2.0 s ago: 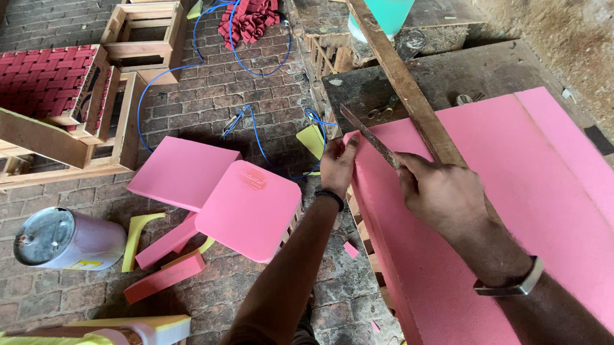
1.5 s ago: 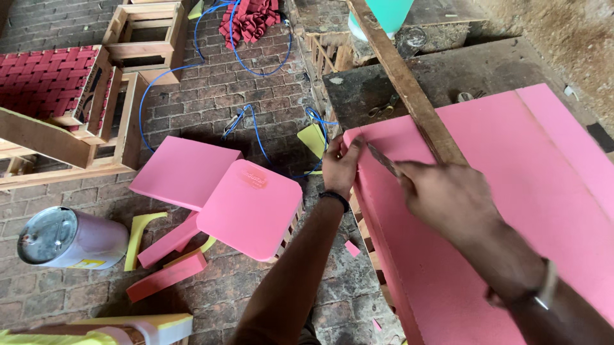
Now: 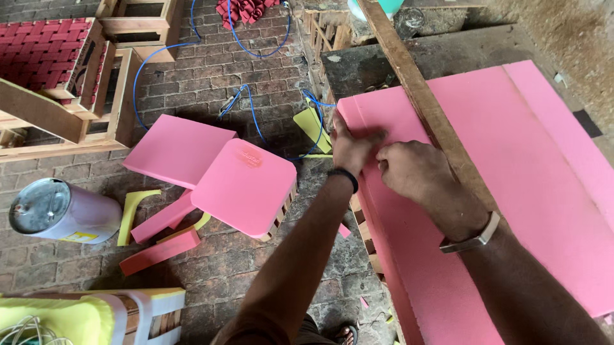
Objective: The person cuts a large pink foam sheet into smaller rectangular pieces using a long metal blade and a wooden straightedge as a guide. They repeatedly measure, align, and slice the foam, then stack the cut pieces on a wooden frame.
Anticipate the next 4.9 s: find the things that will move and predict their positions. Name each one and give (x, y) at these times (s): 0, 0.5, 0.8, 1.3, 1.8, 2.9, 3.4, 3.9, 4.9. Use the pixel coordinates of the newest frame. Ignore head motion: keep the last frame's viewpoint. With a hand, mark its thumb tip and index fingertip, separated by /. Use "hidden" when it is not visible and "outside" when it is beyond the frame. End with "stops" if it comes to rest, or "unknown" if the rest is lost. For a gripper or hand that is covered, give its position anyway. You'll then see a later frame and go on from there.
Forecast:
long metal blade: hidden hidden (401, 209) (416, 229) (442, 260) outside outside outside (383, 279)
long pink foam strip: (376, 220) (376, 220) (376, 220) (376, 220) (376, 220) (376, 220) (397, 207) (385, 212) (316, 233)
left hand: (382, 127)/(337, 107) (381, 128)/(347, 108) (382, 129)/(341, 108) (397, 153)/(346, 121) (421, 180)/(363, 142) (426, 196)/(368, 159) (444, 218)/(378, 176) (405, 215)/(376, 202) (319, 241)/(313, 225)
right hand: (387, 164)/(381, 161) (401, 192)/(394, 190) (424, 226)/(411, 216) (433, 241)/(424, 237) (458, 273)/(445, 267) outside outside outside (414, 339)/(415, 312)

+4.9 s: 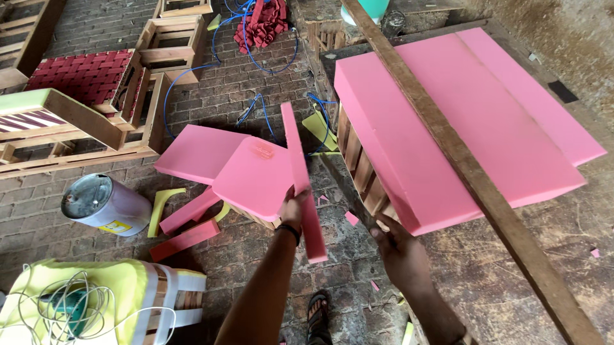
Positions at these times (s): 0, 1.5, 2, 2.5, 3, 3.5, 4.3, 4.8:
long metal blade: (347, 190) (368, 105) (481, 116) (482, 142) (584, 187) outside (551, 191) outside
long wooden straightedge: (460, 158) (460, 158) (460, 158) (469, 175) (534, 214) (601, 271) (548, 270) (548, 270)
slatted wooden frame topped with large pink foam: (460, 125) (460, 125) (460, 125) (460, 125) (451, 120) (452, 119) (430, 130) (461, 130)
long pink foam strip: (303, 182) (229, 191) (241, 256) (241, 256) (241, 256) (241, 256) hidden hidden
left hand: (307, 191)/(303, 183) (240, 190)/(222, 197) (371, 186)/(364, 171) (456, 224)/(454, 179) (453, 225)/(466, 178) (452, 225)/(460, 176) (418, 224)/(433, 176) (443, 182)/(460, 132)
right hand: (373, 230)/(376, 216) (395, 141)/(394, 138) (508, 167)/(510, 168) (501, 191)/(514, 198) (572, 243)/(563, 243) (603, 327)/(601, 336) (476, 217)/(469, 212) (567, 194)/(563, 195)

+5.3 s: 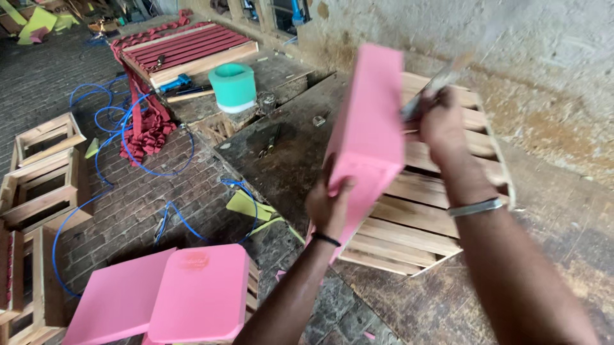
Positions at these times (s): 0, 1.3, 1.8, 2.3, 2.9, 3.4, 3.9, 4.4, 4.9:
long metal blade: (438, 83) (349, 161) (346, 159) (344, 184) (337, 223) (356, 231) (405, 203) (375, 105) (361, 134)
slatted wooden frame topped with large pink foam: (398, 172) (371, 181) (375, 181) (378, 186) (377, 189) (376, 190) (370, 189) (372, 190) (357, 196)
left hand: (347, 179)/(338, 168) (345, 166)/(315, 136) (340, 157)/(318, 133) (341, 156)/(321, 133) (344, 159)/(323, 134) (344, 172)/(320, 131) (341, 172)/(317, 129) (333, 177)/(317, 131) (308, 166)/(324, 130)
right hand: (428, 92)/(424, 95) (347, 194)/(356, 177) (342, 203)/(345, 185) (342, 232)/(348, 209) (330, 273)/(340, 246) (374, 277)/(380, 253) (455, 255)/(440, 235) (416, 160)/(421, 161) (393, 196)/(400, 190)

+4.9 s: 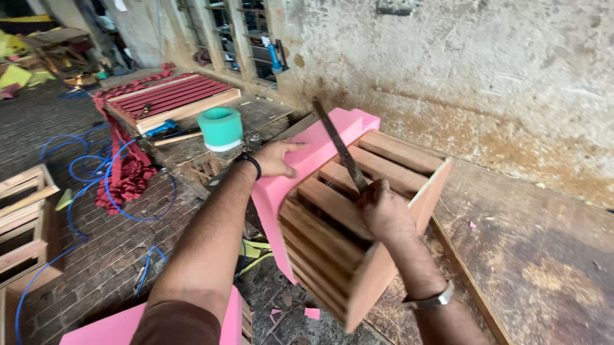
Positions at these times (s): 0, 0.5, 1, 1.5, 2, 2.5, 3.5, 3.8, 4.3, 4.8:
long metal blade: (339, 144) (375, 132) (347, 164) (351, 171) (351, 171) (367, 178) (416, 191) (418, 193) (340, 173) (314, 161)
slatted wooden frame topped with large pink foam: (341, 206) (343, 204) (325, 205) (326, 209) (325, 206) stops
left hand: (294, 177)/(306, 145) (279, 149)/(287, 136) (273, 137)/(279, 126) (330, 150)/(300, 129) (331, 152)/(294, 130) (313, 155)/(309, 132) (326, 153)/(282, 129) (308, 143)/(280, 128) (283, 142)/(265, 133) (283, 142)/(272, 141)
right hand: (371, 195)/(377, 190) (385, 187)/(396, 186) (411, 204)/(395, 183) (389, 198)/(384, 192) (400, 195)/(397, 190) (420, 204)/(415, 195) (489, 227)/(484, 217) (494, 232)/(492, 222) (388, 200)/(387, 194) (356, 186)/(371, 191)

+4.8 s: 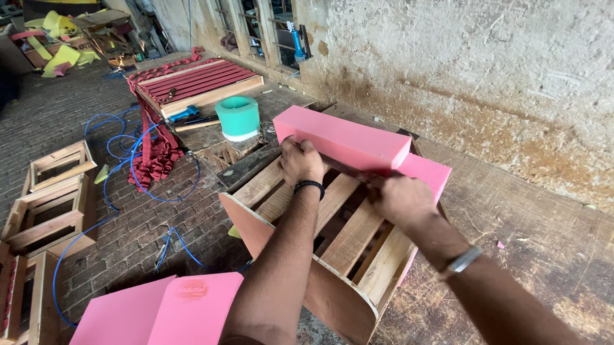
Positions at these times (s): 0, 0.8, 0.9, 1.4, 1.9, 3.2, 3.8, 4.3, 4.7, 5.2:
long metal blade: (336, 165) (403, 191) (409, 194) (463, 221) (480, 229) (518, 197) (387, 239) (357, 252) (344, 261) (338, 263)
slatted wooden frame topped with large pink foam: (341, 213) (337, 214) (335, 215) (334, 218) (355, 214) (360, 188) (352, 209) (347, 219) stops
left hand: (305, 142)/(294, 139) (307, 140)/(296, 138) (307, 140)/(296, 138) (327, 148)/(319, 143) (369, 179)/(353, 186) (365, 191)/(343, 198) (304, 269)/(310, 265) (321, 303)/(307, 295) (330, 297)/(319, 295) (330, 299)/(322, 297)
right hand: (380, 197)/(397, 203) (480, 233)/(466, 212) (490, 236)/(474, 214) (544, 275)/(541, 255) (574, 283)/(563, 265) (418, 241)/(429, 232) (369, 288)/(372, 281) (338, 308)/(340, 302) (340, 308)/(338, 298) (335, 307)/(335, 303)

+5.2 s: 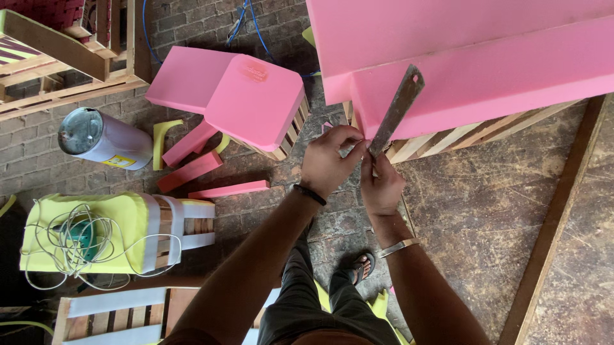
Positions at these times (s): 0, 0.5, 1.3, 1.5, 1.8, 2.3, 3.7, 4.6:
long metal blade: (396, 110) (390, 116) (386, 119) (383, 121) (372, 136) (370, 178) (388, 134) (386, 135)
left hand: (366, 143)/(358, 137) (368, 138)/(355, 119) (368, 135)/(361, 113) (367, 135)/(360, 115) (368, 134)/(360, 115) (370, 140)/(362, 110) (365, 151)/(355, 146) (367, 144)/(359, 137)
right hand: (367, 154)/(370, 150) (365, 154)/(370, 147) (366, 153)/(369, 151) (364, 154)/(368, 150) (361, 165)/(363, 158) (364, 207)/(365, 200) (363, 160)/(367, 166) (366, 160)/(369, 159)

